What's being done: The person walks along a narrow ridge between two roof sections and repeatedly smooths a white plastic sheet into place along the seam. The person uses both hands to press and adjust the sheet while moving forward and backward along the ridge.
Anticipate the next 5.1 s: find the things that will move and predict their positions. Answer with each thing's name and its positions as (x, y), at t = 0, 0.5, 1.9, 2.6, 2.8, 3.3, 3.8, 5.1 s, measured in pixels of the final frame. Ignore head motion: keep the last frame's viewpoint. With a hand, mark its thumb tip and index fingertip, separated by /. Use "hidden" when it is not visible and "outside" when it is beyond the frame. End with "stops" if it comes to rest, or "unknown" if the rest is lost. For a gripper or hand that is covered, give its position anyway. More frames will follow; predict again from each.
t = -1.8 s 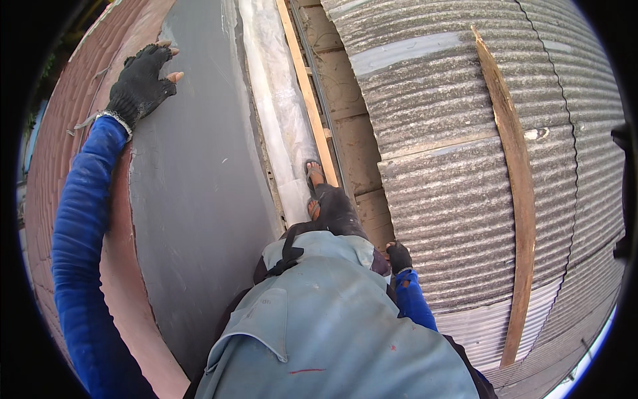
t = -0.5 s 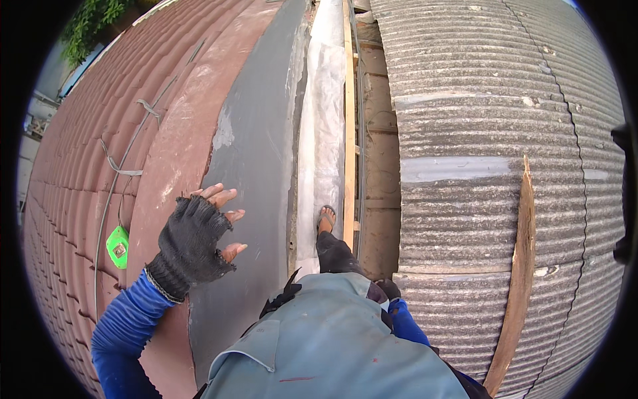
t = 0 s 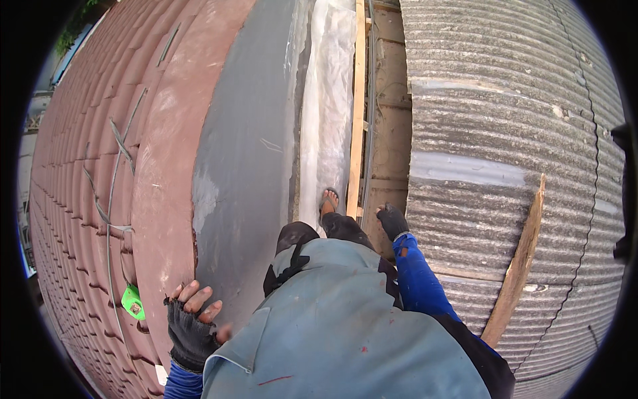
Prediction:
left hand: (228, 324)/(216, 309) (203, 202)/(203, 167) (256, 9)/(242, 3) outside outside outside outside outside
right hand: (379, 213)/(380, 216) (395, 194)/(395, 196) (410, 87)/(412, 89) (410, 21)/(410, 27) (422, 38)/(422, 45) (409, 42)/(413, 49) outside outside

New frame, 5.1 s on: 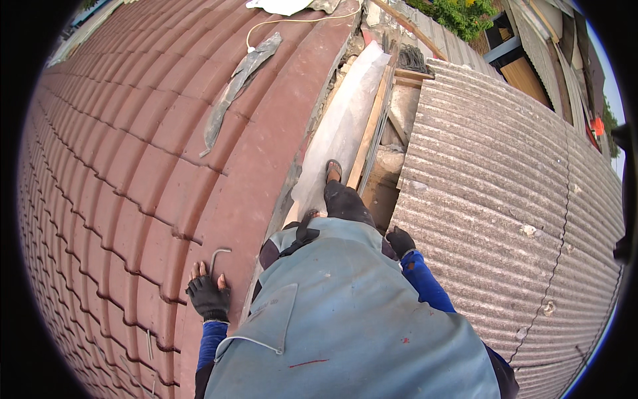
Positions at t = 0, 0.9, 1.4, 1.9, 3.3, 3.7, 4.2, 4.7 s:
left hand: (220, 278)/(200, 264) (219, 276)/(199, 263) (221, 274)/(198, 260) (225, 275)/(200, 262) (313, 280)/(314, 276) (284, 294)/(280, 293) (343, 336)/(345, 334) (337, 328)/(340, 320)
right hand: (386, 233)/(388, 235) (387, 207)/(385, 211) (386, 222)/(386, 223) (387, 222)/(391, 223) (299, 99)/(293, 94) (208, 200)/(199, 186) outside outside

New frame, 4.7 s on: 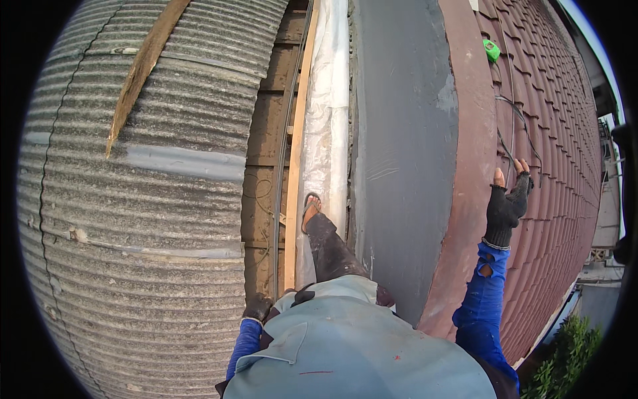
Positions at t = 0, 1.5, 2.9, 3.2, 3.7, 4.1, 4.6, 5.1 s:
left hand: (269, 300)/(265, 299) outside (261, 1)/(255, 5) (274, 5)/(266, 9) outside outside outside outside
right hand: (499, 170)/(518, 162) (469, 102)/(488, 117) outside outside outside outside outside outside

